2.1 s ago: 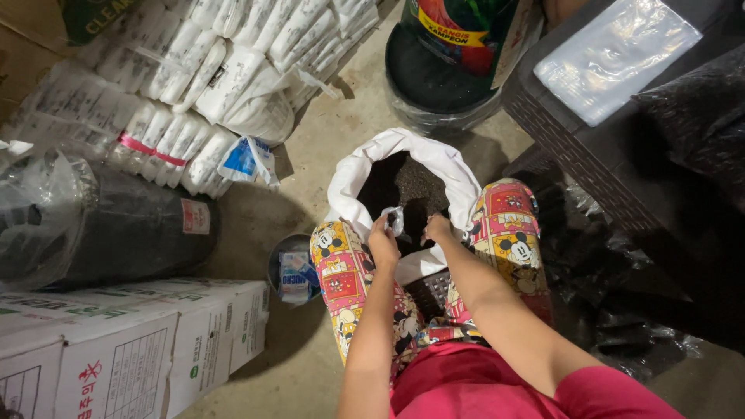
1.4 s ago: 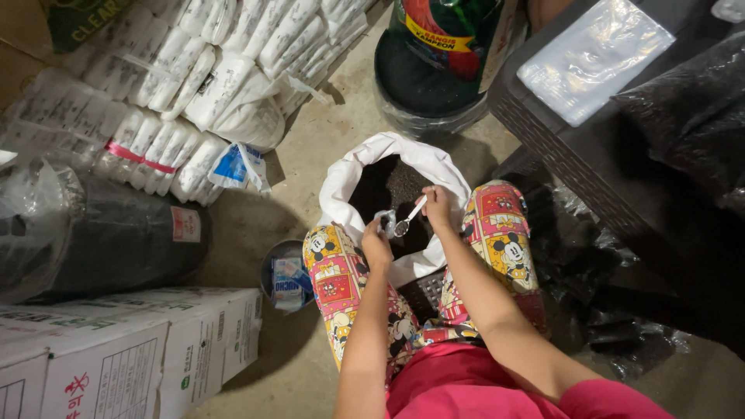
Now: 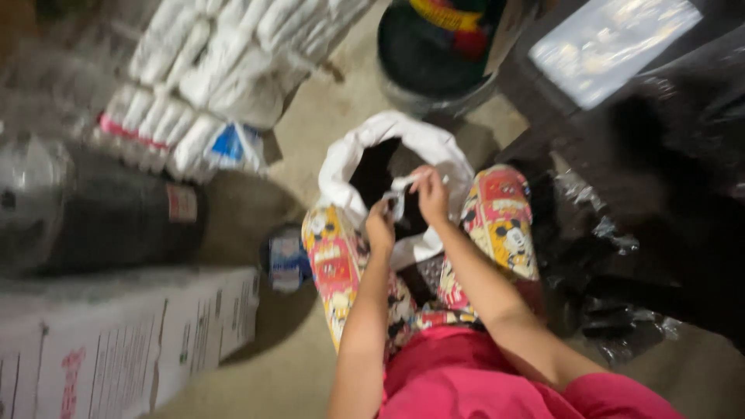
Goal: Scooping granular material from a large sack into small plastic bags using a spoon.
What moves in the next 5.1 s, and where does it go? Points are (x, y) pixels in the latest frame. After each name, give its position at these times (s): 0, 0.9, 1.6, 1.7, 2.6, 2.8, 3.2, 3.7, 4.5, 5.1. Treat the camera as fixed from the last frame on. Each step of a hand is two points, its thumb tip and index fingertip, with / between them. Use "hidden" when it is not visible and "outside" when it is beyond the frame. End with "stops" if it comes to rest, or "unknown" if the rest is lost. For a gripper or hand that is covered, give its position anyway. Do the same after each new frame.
white plastic spoon: (411, 179) (420, 182) hidden hidden (409, 204) (409, 202) (408, 189) (392, 190) stops
small clear plastic bag: (395, 206) (388, 199) (383, 199) (383, 199) (376, 202) (377, 202) (388, 210) (388, 206) (387, 195) (386, 199)
left hand: (390, 212)/(388, 200) (385, 207)/(384, 192) (381, 208)/(379, 191) (380, 208)/(378, 192) (373, 210)/(370, 195) (374, 209)/(371, 195) (383, 214)/(382, 199) stops
right hand: (424, 171)/(416, 174) (425, 171)/(422, 178) (411, 189)/(410, 198) (407, 193)/(408, 198) (420, 186)/(413, 192) (423, 179)/(417, 183) (428, 167)/(420, 169) (398, 181)/(390, 178) (397, 187)/(397, 186) (397, 190)/(398, 191)

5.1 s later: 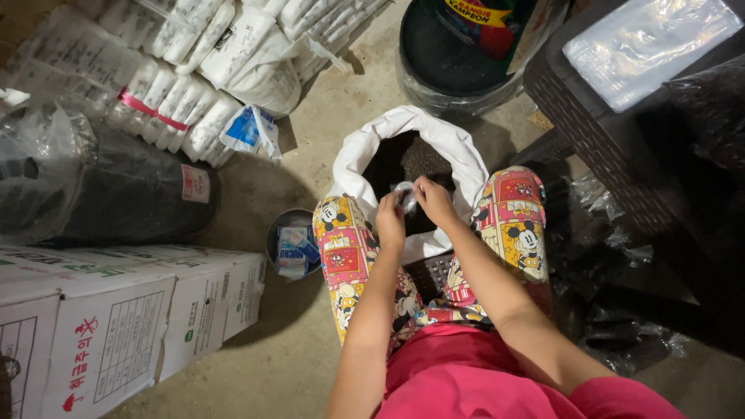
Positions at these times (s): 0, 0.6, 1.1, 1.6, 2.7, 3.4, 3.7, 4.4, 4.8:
white plastic spoon: (413, 189) (425, 188) (430, 211) (428, 218) (427, 198) (418, 190) (428, 177) (431, 205) (432, 215)
right hand: (416, 188)/(417, 189) (431, 177)/(425, 175) (429, 196)/(427, 204) (427, 221)/(436, 208) (442, 172)/(434, 176) (425, 173)/(419, 169) (434, 166)/(429, 161) (436, 197)/(433, 204) (440, 194)/(431, 202)

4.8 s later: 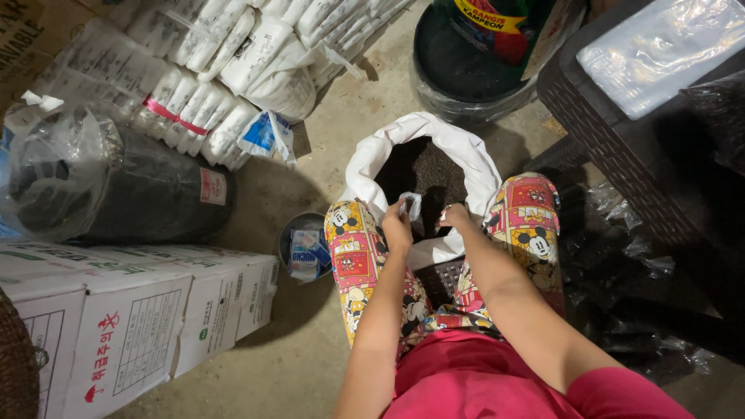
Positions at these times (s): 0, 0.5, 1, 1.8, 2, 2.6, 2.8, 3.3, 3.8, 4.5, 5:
white plastic spoon: (441, 218) (434, 209) (434, 211) (427, 192) (426, 193) (430, 188) (434, 187) (428, 187) (432, 191) (430, 188) (436, 193)
small clear plastic bag: (411, 207) (404, 204) (399, 198) (414, 208) (415, 208) (414, 197) (417, 197) (415, 193) (416, 196) (414, 203) (400, 193)
left hand: (405, 212)/(405, 198) (399, 210)/(398, 195) (394, 205)/(393, 190) (411, 214)/(412, 199) (411, 214)/(412, 199) (409, 206)/(411, 190) (410, 204)/(413, 190) (410, 200)/(409, 189) (410, 208)/(411, 193) (407, 210)/(405, 200) (395, 201)/(390, 191)
right hand: (450, 197)/(440, 205) (448, 190)/(440, 198) (446, 187)/(439, 193) (439, 170)/(435, 173) (440, 167)/(436, 172) (421, 189)/(426, 186) (424, 192)/(428, 189) (422, 184)/(426, 181) (426, 190)/(429, 186) (419, 190)/(434, 176) (441, 171)/(433, 173)

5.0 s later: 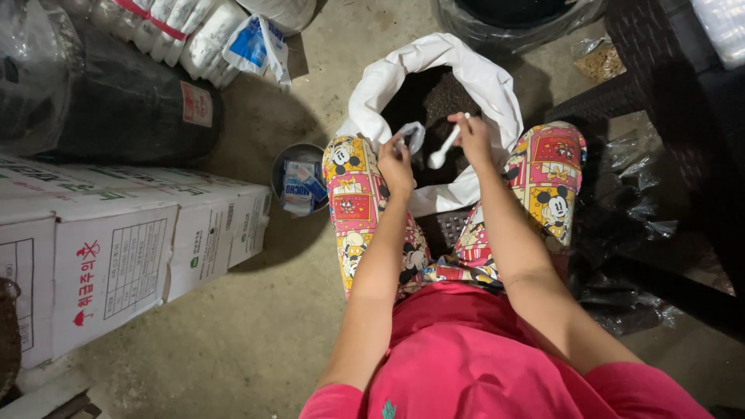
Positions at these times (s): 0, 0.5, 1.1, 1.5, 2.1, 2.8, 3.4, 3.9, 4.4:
white plastic spoon: (449, 141) (455, 132) (453, 156) (449, 146) (449, 129) (449, 128) (450, 156) (447, 143) (461, 126)
small clear plastic bag: (411, 137) (409, 133) (413, 133) (412, 135) (430, 146) (413, 133) (409, 132) (406, 135) (424, 145)
left hand: (405, 146)/(401, 135) (403, 143)/(399, 131) (405, 141)/(402, 128) (405, 142)/(403, 129) (423, 154)/(425, 137) (404, 143)/(405, 129) (399, 141)/(400, 127) (398, 143)/(398, 129) (417, 152)/(420, 136)
right hand: (459, 116)/(450, 117) (457, 121)/(460, 129) (462, 144)/(456, 152) (472, 121)/(464, 132) (465, 110)/(459, 116) (467, 116)/(460, 118) (448, 145)/(443, 153) (469, 121)/(460, 130) (493, 105)/(481, 111)

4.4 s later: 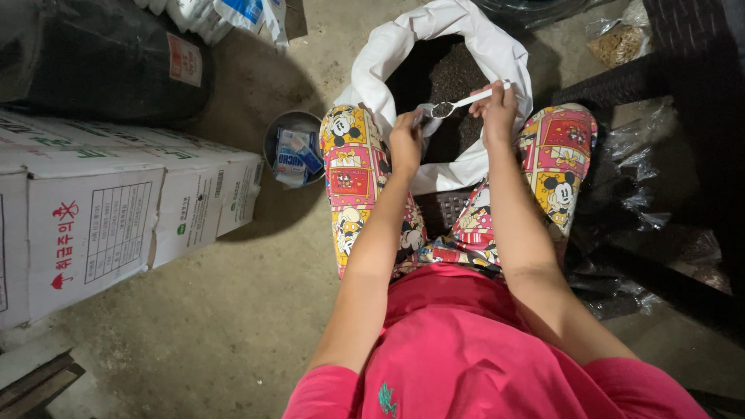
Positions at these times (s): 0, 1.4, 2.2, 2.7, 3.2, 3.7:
white plastic spoon: (467, 101) (456, 138) (458, 118) (452, 103) (473, 91) (469, 50)
small clear plastic bag: (427, 120) (419, 109) (412, 107) (429, 120) stops
left hand: (420, 127)/(423, 110) (411, 118)/(410, 99) (404, 116)/(403, 98) (422, 127)/(425, 108) stops
right hand: (501, 80)/(489, 86) (451, 131)/(448, 142) (490, 94)/(479, 102) (475, 88)/(468, 91) (498, 82)/(489, 83) (486, 36)/(481, 30)

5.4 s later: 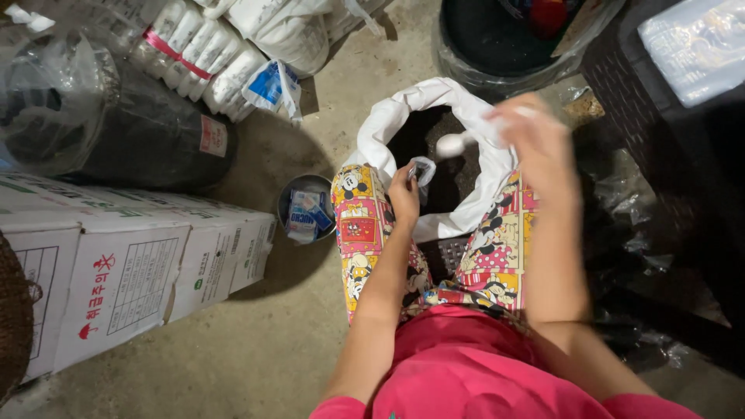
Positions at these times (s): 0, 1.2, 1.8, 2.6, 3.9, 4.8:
white plastic spoon: (475, 134) (451, 188) (459, 174) (466, 159) (451, 169) (448, 177)
right hand: (512, 134)/(501, 136) (462, 171)/(456, 178) (483, 151)/(474, 157) (473, 153)/(466, 154) (455, 162)/(458, 161) (465, 163)/(459, 166)

